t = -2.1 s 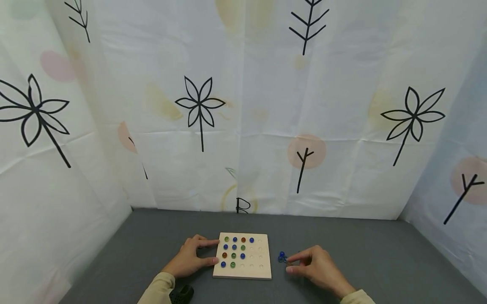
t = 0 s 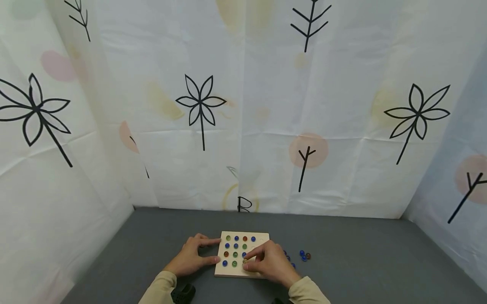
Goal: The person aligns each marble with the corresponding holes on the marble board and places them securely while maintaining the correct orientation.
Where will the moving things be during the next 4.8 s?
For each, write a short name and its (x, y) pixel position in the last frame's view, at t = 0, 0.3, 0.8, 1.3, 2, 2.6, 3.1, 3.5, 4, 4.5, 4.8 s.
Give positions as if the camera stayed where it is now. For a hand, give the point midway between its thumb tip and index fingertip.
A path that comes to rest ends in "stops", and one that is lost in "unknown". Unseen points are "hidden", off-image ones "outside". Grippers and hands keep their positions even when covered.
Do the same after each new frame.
right hand: (241, 266) (241, 268) (240, 269) (241, 269) (249, 268) (268, 264) (281, 264) (286, 266) (292, 269) stops

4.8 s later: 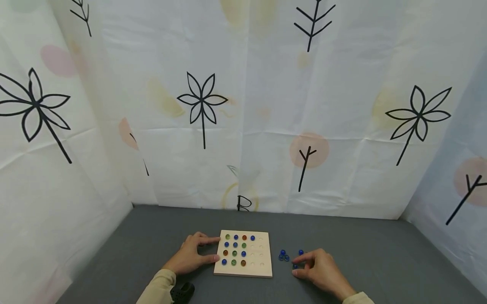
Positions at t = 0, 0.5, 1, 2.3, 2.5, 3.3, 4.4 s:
dark blue glass marble: (294, 266) (294, 265) (288, 262) (254, 245) stops
right hand: (291, 272) (292, 271) (286, 267) (251, 249) (250, 248) (249, 248) (254, 247)

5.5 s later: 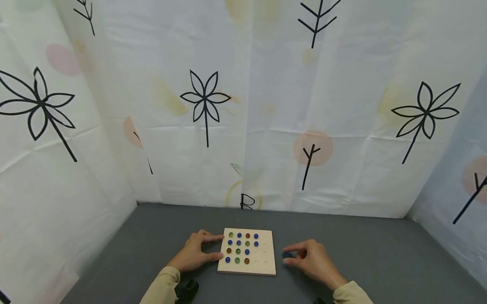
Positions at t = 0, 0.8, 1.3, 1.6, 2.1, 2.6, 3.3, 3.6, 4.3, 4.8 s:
light blue glass marble: (290, 256) (290, 256) (291, 261) (289, 257) (274, 252) (262, 252) (257, 251) stops
right hand: (282, 259) (289, 263) (289, 266) (287, 263) (271, 257) (259, 256) (254, 256) (254, 257) (258, 256) (270, 255)

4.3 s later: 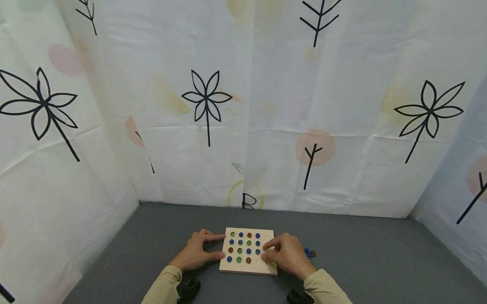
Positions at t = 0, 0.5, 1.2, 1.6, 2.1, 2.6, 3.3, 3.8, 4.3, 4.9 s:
light blue glass marble: (286, 255) (286, 255) (286, 255) (285, 257) (286, 257) (282, 256) (267, 260) (262, 260) (259, 259) (258, 261)
right hand: (259, 255) (271, 254) (281, 258) (282, 262) (283, 263) (278, 261) (263, 266) (258, 266) stops

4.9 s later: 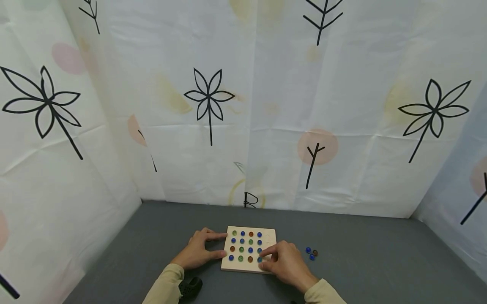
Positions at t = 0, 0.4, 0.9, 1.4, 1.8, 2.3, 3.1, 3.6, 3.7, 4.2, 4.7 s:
dark blue glass marble: (290, 250) (290, 250) (290, 250) (290, 250) (290, 251) (289, 252) (285, 250) (277, 243) (275, 241) (272, 237) (268, 235)
right hand: (258, 265) (264, 265) (275, 257) (287, 254) (287, 256) (287, 257) (281, 255) (273, 247) (272, 245) (268, 241) (264, 238)

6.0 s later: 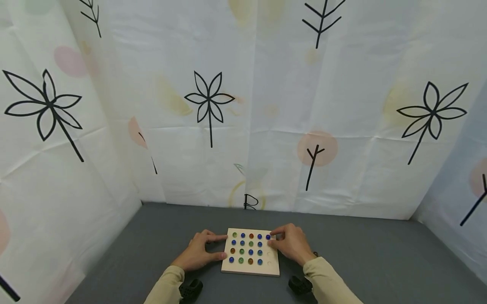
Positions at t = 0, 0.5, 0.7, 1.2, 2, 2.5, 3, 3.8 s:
dark blue glass marble: hidden hidden hidden hidden (312, 259) (312, 259) (309, 264) (302, 258)
right hand: (267, 241) (276, 244) (283, 247) (298, 255) (314, 268) (311, 266) (307, 269) (299, 263)

